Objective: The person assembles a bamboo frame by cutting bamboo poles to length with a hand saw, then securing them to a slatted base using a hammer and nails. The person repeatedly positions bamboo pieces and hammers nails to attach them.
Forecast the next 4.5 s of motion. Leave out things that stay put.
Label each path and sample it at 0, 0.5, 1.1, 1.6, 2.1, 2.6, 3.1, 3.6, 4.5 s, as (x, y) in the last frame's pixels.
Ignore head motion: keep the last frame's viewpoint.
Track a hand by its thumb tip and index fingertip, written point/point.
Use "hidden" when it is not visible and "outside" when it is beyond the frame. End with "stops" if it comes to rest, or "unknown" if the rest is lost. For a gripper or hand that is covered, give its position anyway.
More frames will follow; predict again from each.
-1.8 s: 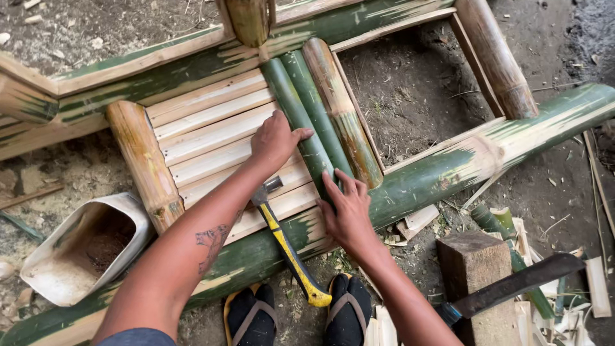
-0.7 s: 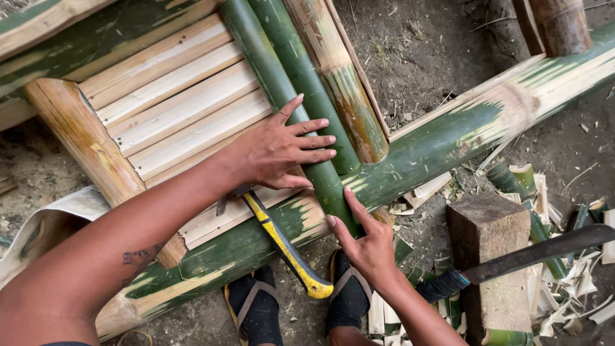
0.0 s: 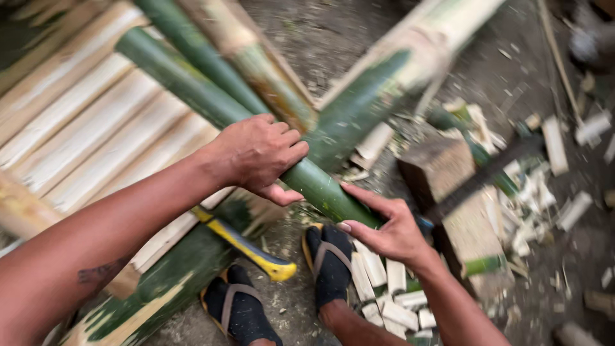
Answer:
dark green bamboo slat: (245, 130) (378, 152) (407, 195) (408, 194) (397, 211) (396, 203) (395, 208) (393, 208) (252, 130)
machete with dark wrapped handle: (471, 187) (443, 182) (474, 179) (466, 175) (492, 184) (470, 173) (461, 173) (444, 178) (428, 182)
left hand: (298, 197)/(290, 153) (415, 178)/(366, 183) (437, 204)/(400, 213) (441, 208)/(404, 205) (389, 239)/(387, 231) (398, 230)/(397, 222) (394, 233)/(393, 226) (392, 234)/(389, 227) (272, 128)/(254, 137)
right hand: (348, 226)/(347, 189) (402, 233)/(426, 231) (444, 239)/(460, 231) (440, 242)/(455, 233) (449, 254)/(464, 246) (449, 237)/(463, 232) (436, 234)/(451, 228) (429, 236)/(441, 230) (306, 220)/(325, 175)

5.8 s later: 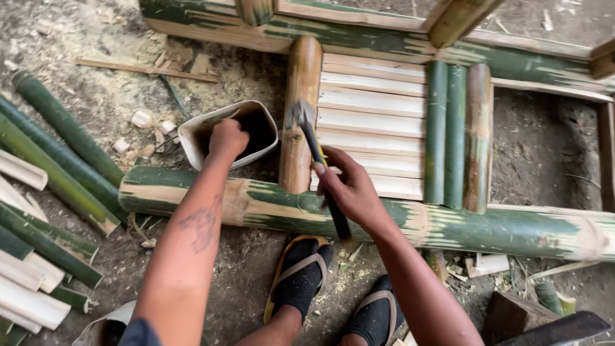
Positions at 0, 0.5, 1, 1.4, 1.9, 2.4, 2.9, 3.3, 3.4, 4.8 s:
dark green bamboo slat: (435, 133) (435, 133) (435, 133) (435, 133) (428, 149) (428, 146) stops
claw hammer with yellow and black handle: (322, 168) (299, 168) (379, 166) (500, 130) (481, 95) (492, 92) (497, 89) (480, 88) (480, 85) (505, 69)
left hand: (244, 135)/(241, 132) (243, 137)/(243, 136) (295, 119)/(298, 117) (437, 70)/(436, 70) (440, 65)/(441, 60) (441, 65)/(445, 61) (442, 62)/(443, 60) (440, 62)/(440, 61) (442, 63)/(441, 60) (449, 89)/(432, 73)
right hand: (319, 174)/(323, 163) (301, 199)/(306, 193) (379, 206)/(376, 188) (487, 157)/(484, 146) (483, 118)/(483, 124) (488, 115)/(487, 119) (491, 108)/(493, 108) (482, 111)/(486, 117) (484, 114)/(487, 119) (512, 82)/(514, 104)

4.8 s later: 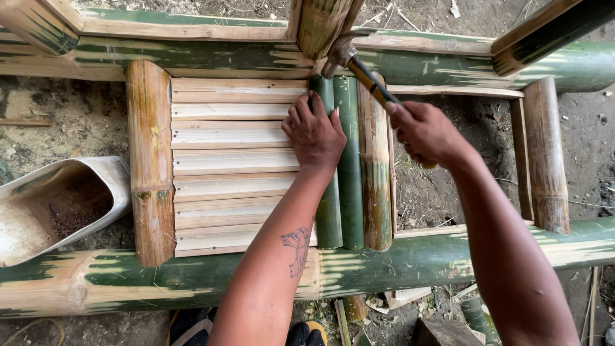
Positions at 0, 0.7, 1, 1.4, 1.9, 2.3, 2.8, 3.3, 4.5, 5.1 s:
claw hammer with yellow and black handle: (380, 94) (380, 114) (382, 115) (373, 111) (373, 110) (368, 136) (160, 249) (129, 262) (116, 275) (85, 283)
left hand: (335, 111)/(313, 94) (335, 113)/(313, 94) (336, 113)/(313, 94) (336, 114)/(313, 94) (337, 115)/(316, 96) (335, 119)/(316, 98) (103, 203)/(107, 192) (74, 196)/(78, 193) (94, 203)/(95, 194) (16, 207)/(38, 199)
right hand: (391, 108)/(398, 133) (395, 126)/(402, 126) (389, 124)/(393, 125) (378, 125)/(387, 136) (378, 121)/(387, 139) (374, 159)/(369, 181) (177, 273)/(190, 294) (141, 289)/(154, 306) (114, 292)/(132, 307) (89, 305)/(110, 318)

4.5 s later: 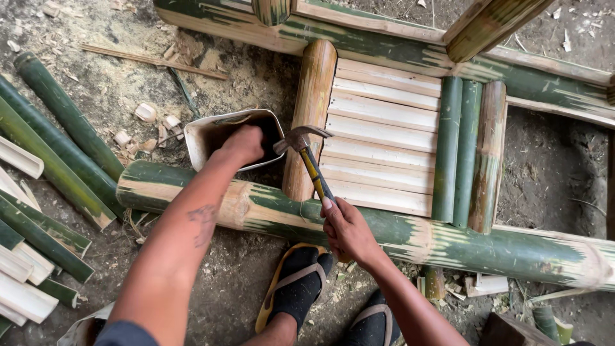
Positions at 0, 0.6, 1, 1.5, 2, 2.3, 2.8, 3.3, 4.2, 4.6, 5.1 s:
dark green bamboo slat: (447, 149) (447, 149) (447, 149) (447, 149) (444, 133) (447, 135) (451, 134) (456, 137) (456, 137) (453, 142) (449, 138)
claw hammer with yellow and black handle: (321, 187) (302, 187) (307, 188) (469, 242) (470, 265) (480, 270) (503, 270) (494, 264) (498, 243) (507, 244) (524, 228)
left hand: (258, 148)/(256, 142) (233, 134)/(242, 133) (240, 137)/(238, 127) (405, 170)/(411, 163) (455, 208)/(459, 207) (451, 211)/(454, 212) (450, 212)/(452, 213) (447, 212)/(445, 209) (448, 211)/(444, 209) (435, 204)/(455, 194) (435, 190)/(451, 188)
right hand: (324, 197)/(323, 215) (306, 202)/(308, 219) (314, 206)/(314, 222) (475, 260)/(464, 272) (483, 282)/(476, 298) (493, 291)/(483, 307) (513, 279)/(506, 292) (508, 285)/(513, 266) (524, 270)/(522, 233) (534, 277)/(534, 245) (545, 259)/(548, 223)

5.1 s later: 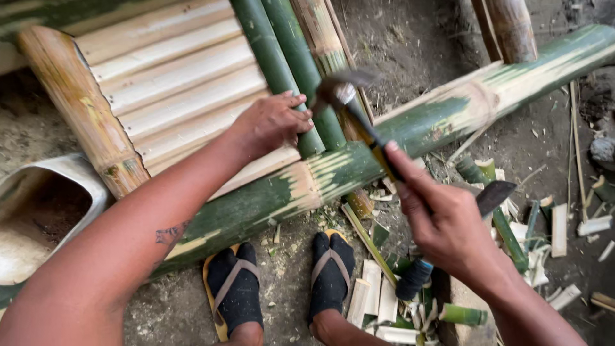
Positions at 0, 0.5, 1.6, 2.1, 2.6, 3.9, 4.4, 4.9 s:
dark green bamboo slat: (277, 72) (277, 70) (277, 73) (292, 89) stops
claw hammer with yellow and black handle: (377, 149) (364, 178) (363, 194) (243, 175) (166, 192) stops
olive green bamboo slat: hidden hidden hidden outside outside (216, 152) (287, 122) (283, 134)
left hand: (295, 140)/(309, 128) (293, 139)/(309, 125) (294, 142)/(303, 131) (54, 245)/(52, 238) outside (72, 182)/outside (291, 91)/(261, 45) (281, 81)/(259, 40)
right hand: (395, 188)/(384, 144) (390, 209)/(380, 167) (363, 210)/(362, 181) (246, 225)/(234, 192) outside (290, 227)/(291, 173) (306, 222)/(333, 172) (315, 228)/(335, 181)

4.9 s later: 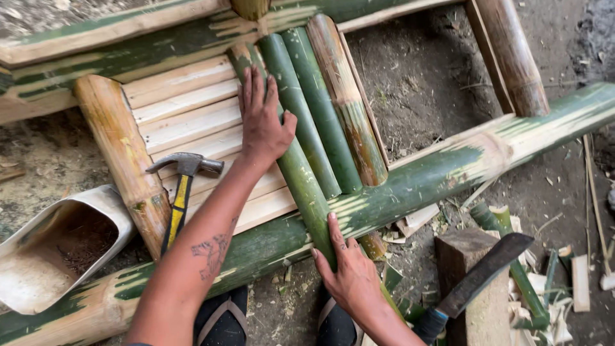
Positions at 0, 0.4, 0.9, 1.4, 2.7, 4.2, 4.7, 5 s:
machete with dark wrapped handle: (469, 286) (469, 286) (469, 286) (469, 286) (541, 333) (525, 309) (550, 314) (503, 299)
olive green bamboo slat: (291, 159) (292, 158) (284, 155) (291, 159) (393, 260) (385, 280) (399, 282) (383, 275)
left hand: (288, 113)/(269, 76) (294, 119)/(275, 80) (307, 179)/(321, 163) (295, 221)/(322, 183) (458, 293)/(417, 291) (423, 323)/(430, 315) (427, 323)/(432, 314) (415, 307)/(417, 298)
right hand: (316, 254)/(337, 208) (309, 253)/(329, 213) (310, 253)/(329, 215) (314, 257)/(333, 218) outside outside outside (455, 329)/(470, 334)

